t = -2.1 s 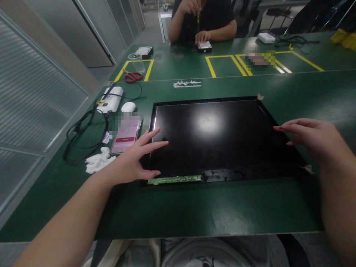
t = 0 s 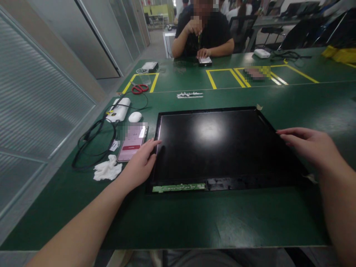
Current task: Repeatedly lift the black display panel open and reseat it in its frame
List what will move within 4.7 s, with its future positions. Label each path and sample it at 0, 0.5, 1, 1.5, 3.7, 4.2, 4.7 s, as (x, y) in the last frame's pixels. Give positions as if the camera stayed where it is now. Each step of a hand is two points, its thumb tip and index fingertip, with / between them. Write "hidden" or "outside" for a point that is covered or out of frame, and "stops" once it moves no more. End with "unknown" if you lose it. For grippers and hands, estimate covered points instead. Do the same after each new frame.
black display panel: (217, 144) (217, 141) (215, 140) (214, 140) (244, 113) (290, 114) (321, 115)
left hand: (157, 153)/(161, 142) (155, 146)/(151, 132) (154, 147)/(149, 132) (164, 149)/(161, 136) (158, 148)/(155, 130) (156, 141)/(160, 136) (167, 154)/(164, 139)

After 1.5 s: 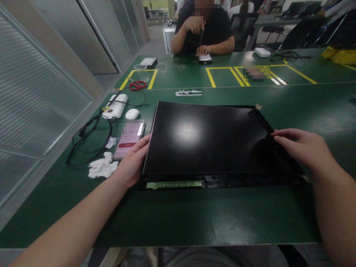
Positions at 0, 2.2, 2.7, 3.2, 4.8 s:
black display panel: (211, 139) (242, 112) (287, 114) (318, 115) (304, 115)
left hand: (161, 147)/(158, 134) (154, 146)/(152, 127) (152, 139)/(158, 134) (164, 152)/(161, 137) (162, 148)/(166, 156)

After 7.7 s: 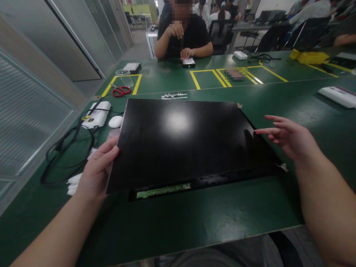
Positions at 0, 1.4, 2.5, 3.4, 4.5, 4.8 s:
black display panel: (188, 141) (196, 145) stops
left hand: (125, 147)/(128, 134) (147, 150)/(143, 142) (150, 155)/(142, 139) (149, 154)/(142, 138) (150, 156)/(144, 140) (147, 156)/(145, 142)
right hand: (270, 125)/(264, 119) (256, 132)/(256, 129) (256, 133)/(254, 132) stops

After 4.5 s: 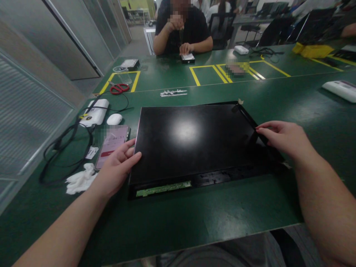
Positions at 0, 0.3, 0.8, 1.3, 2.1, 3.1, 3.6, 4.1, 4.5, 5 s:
left hand: (148, 154)/(143, 138) (146, 154)/(143, 139) (143, 151)/(141, 137) (146, 155)/(145, 143) (147, 158)/(147, 146) (146, 159)/(144, 144) (156, 169)/(149, 145) (155, 182)/(152, 149) stops

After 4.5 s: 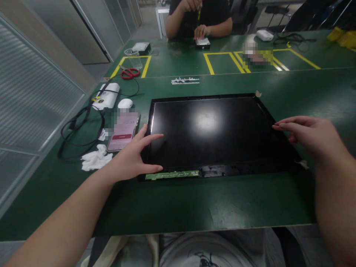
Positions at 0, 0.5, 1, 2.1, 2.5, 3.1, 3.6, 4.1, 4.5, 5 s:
left hand: (163, 168)/(160, 137) (163, 168)/(161, 136) (161, 170)/(161, 138) (161, 169)/(161, 139) (156, 144)/(156, 130) (157, 158)/(160, 140) (157, 162)/(164, 151) (154, 146)/(156, 133) (150, 137)/(149, 122) (148, 135)/(146, 125)

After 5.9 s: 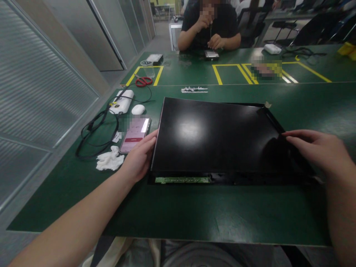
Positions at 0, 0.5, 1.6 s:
left hand: (162, 137)/(167, 128) (166, 142)/(169, 129) (170, 146)/(167, 128)

